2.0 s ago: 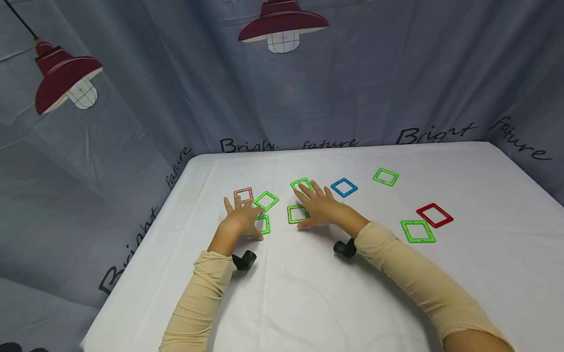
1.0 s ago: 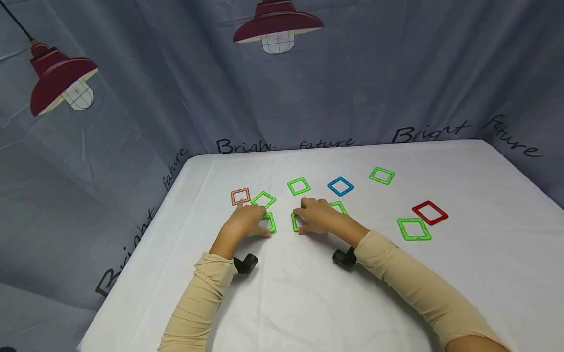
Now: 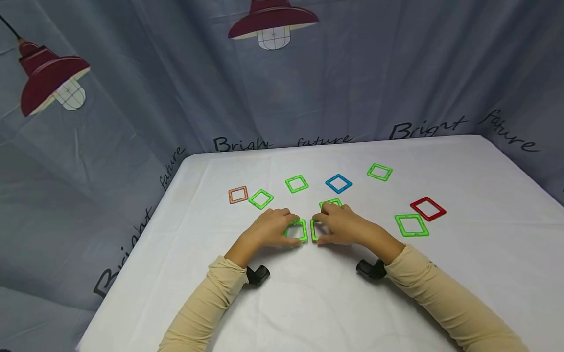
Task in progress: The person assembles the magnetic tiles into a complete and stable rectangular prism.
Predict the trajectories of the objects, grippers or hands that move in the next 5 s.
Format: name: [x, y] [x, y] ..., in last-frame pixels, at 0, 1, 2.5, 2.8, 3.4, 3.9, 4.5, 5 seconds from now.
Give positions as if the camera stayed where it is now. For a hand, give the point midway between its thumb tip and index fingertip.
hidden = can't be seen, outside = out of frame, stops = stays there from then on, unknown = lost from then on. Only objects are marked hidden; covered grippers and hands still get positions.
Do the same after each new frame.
orange and blue two-sided magnetic tile: [238, 195] [238, 195] [238, 195] [244, 192] [247, 200] [274, 213] [285, 234] [288, 235]
left hand: [307, 232] [311, 237] [265, 193] [253, 188] [258, 199] [284, 216] [292, 234] [294, 237]

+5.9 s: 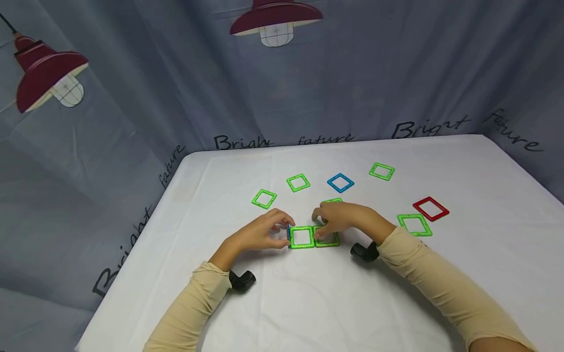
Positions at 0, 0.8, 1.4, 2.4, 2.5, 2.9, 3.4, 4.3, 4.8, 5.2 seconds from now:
green square magnetic tile: [264, 198] [264, 198] [272, 200] [301, 212] [301, 213] [300, 215] stops
right hand: [319, 229] [275, 199] [284, 201] [310, 214] [310, 214] [308, 213] [306, 213] [307, 219] [310, 219] [318, 214]

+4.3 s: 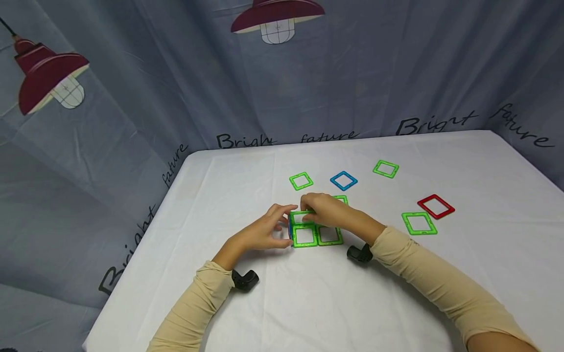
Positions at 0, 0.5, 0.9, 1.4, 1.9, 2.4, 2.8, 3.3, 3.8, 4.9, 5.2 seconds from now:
green square magnetic tile: [339, 201] [339, 201] [339, 201] [339, 201] [339, 201] [336, 204] [337, 204] [335, 211] [327, 210] [326, 215] [326, 215]
right hand: [310, 218] [313, 218] [321, 212] [315, 185] [312, 182] [332, 199] [345, 202] [343, 204] [337, 203] [334, 213] [334, 213]

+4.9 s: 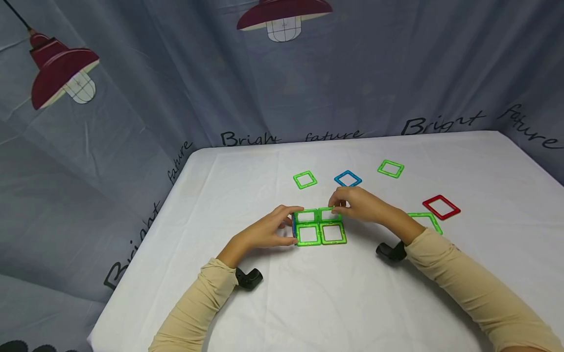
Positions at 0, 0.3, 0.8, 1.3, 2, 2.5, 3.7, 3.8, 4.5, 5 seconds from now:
green square magnetic tile: [305, 180] [305, 180] [305, 180] [305, 180] [303, 180] [313, 182] [306, 216] stops
right hand: [338, 212] [339, 212] [337, 210] [329, 189] [309, 179] [320, 182] [312, 219] stops

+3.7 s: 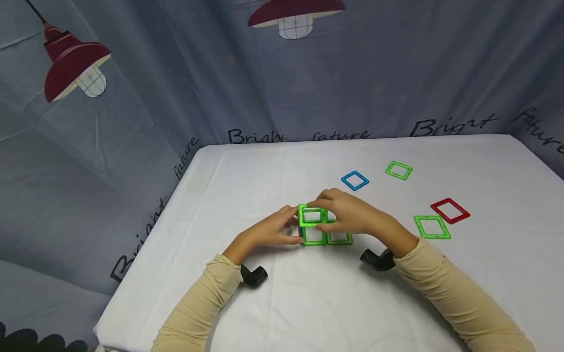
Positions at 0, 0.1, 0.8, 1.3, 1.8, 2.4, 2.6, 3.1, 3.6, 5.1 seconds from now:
right hand: [319, 218] [319, 220] [319, 222] [321, 222] [329, 219] [342, 210] [341, 210] [341, 208] [338, 208] [361, 179]

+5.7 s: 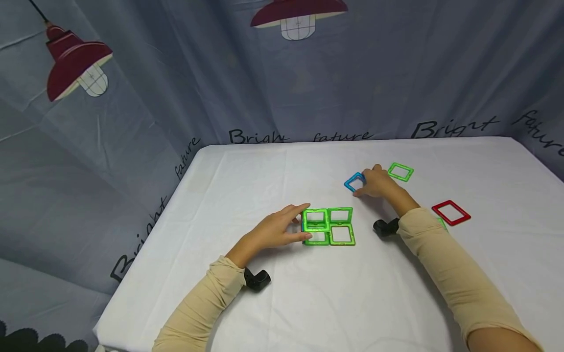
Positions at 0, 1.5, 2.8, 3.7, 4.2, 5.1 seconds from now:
blue square magnetic tile: [356, 183] [326, 238] [316, 239] stops
right hand: [367, 184] [333, 231] [327, 232] [346, 209] [389, 179] [409, 172]

